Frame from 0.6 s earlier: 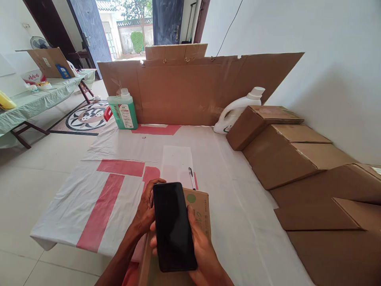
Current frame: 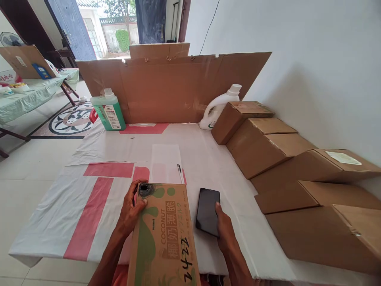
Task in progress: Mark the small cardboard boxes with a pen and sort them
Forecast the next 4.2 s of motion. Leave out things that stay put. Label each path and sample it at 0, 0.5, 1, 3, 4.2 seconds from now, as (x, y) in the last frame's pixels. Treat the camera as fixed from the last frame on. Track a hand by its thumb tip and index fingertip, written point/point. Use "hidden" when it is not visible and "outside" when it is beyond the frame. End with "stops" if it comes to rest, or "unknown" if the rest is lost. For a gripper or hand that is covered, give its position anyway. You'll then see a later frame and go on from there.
green-printed coconut cardboard box: (163, 234) (162, 233) (158, 230) (104, 121) (104, 121)
plain cardboard box with torn corner: (327, 237) (327, 237) (327, 237) (327, 237) outside
left hand: (147, 197)/(146, 182) (142, 191)/(143, 177) (124, 213)/(138, 203) (108, 136)/(95, 138) unknown
right hand: (214, 199)/(206, 210) (213, 209)/(215, 216) (179, 248)/(177, 220) (126, 144)/(130, 137) outside/(377, 267)

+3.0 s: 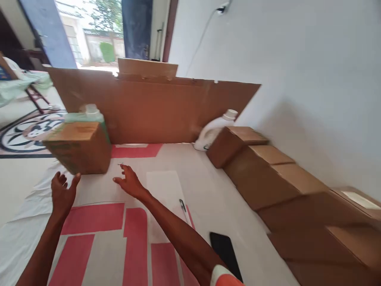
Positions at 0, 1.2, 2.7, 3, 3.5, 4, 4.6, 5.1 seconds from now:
plain cardboard box with torn corner: (345, 266) outside (144, 248) (146, 249) (160, 282) outside outside outside
right hand: (113, 181)/(118, 167) outside (184, 281)/(170, 273) outside/(173, 252) outside/(189, 261) (190, 284)/(178, 239) outside outside

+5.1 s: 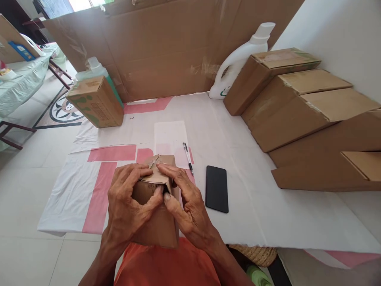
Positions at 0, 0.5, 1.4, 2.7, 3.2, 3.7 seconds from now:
black and clear pen: (188, 158) (187, 154) (232, 199) (196, 161) (195, 167) (197, 171)
plain cardboard box with torn corner: (155, 205) (158, 199) (170, 199) (161, 191) (162, 170) (166, 172)
left hand: (154, 183)/(154, 173) (158, 173)/(159, 164) (153, 172)/(162, 165) (141, 165)/(140, 149) (128, 146)/(145, 143) unknown
right hand: (165, 195)/(155, 169) (188, 165)/(191, 165) (178, 181)/(175, 177) (192, 173)/(195, 176) (197, 180)/(198, 181) (162, 197)/(176, 167)

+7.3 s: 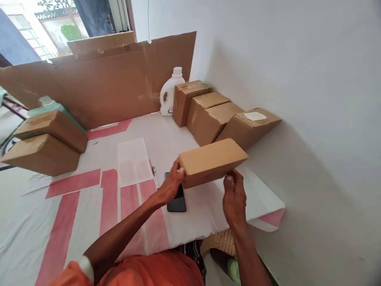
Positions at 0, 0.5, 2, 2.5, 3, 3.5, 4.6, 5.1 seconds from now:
flat cardboard box with circled dent: (211, 162) (116, 189) (115, 190) (125, 220) (126, 239) (123, 239) (129, 237) (131, 231)
left hand: (181, 167)/(187, 157) (85, 210)/(101, 195) (90, 205)/(85, 191) (103, 208)/(99, 190) (108, 213)/(104, 198) (108, 210)/(111, 197) (116, 207)/(114, 196) (114, 207)/(113, 196)
right hand: (224, 177)/(223, 167) (132, 199)/(135, 184) (130, 191)/(138, 173) (134, 194)/(135, 189) (121, 206)/(122, 199) (118, 206)/(118, 200) (125, 203)/(126, 198) (149, 187)/(152, 186)

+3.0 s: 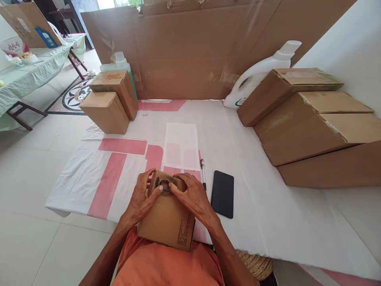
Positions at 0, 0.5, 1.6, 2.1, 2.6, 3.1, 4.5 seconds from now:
black and clear pen: (203, 174) (203, 174) (203, 174) (203, 167) (219, 175) (185, 188) (193, 157)
left hand: (160, 185)/(155, 169) (159, 181)/(163, 171) (164, 181)/(161, 170) (162, 181)/(161, 169) (166, 195)/(159, 170) (164, 196)/(159, 170) (166, 192)/(158, 169)
right hand: (171, 183)/(171, 176) (167, 182)/(167, 176) (172, 181)/(173, 177) (200, 176)/(200, 176) (198, 169)/(197, 170) (168, 183)/(164, 179) (194, 166)/(195, 167)

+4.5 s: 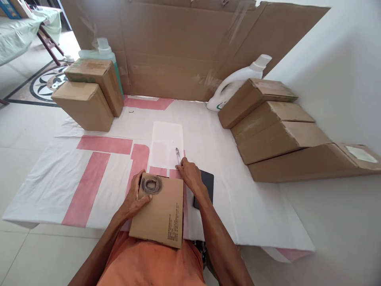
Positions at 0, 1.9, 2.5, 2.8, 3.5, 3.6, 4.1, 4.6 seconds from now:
black smartphone: (206, 188) (164, 205) (171, 204) (185, 204) (213, 195) (216, 195) (217, 190) (217, 190)
flat cardboard box with circled dent: (158, 209) hidden (184, 199) (159, 214) (169, 212) (168, 212) (168, 211) (170, 187)
right hand: (179, 166)/(180, 167) (172, 191)/(153, 202) (178, 192)/(156, 202) (198, 193)/(170, 200) unknown

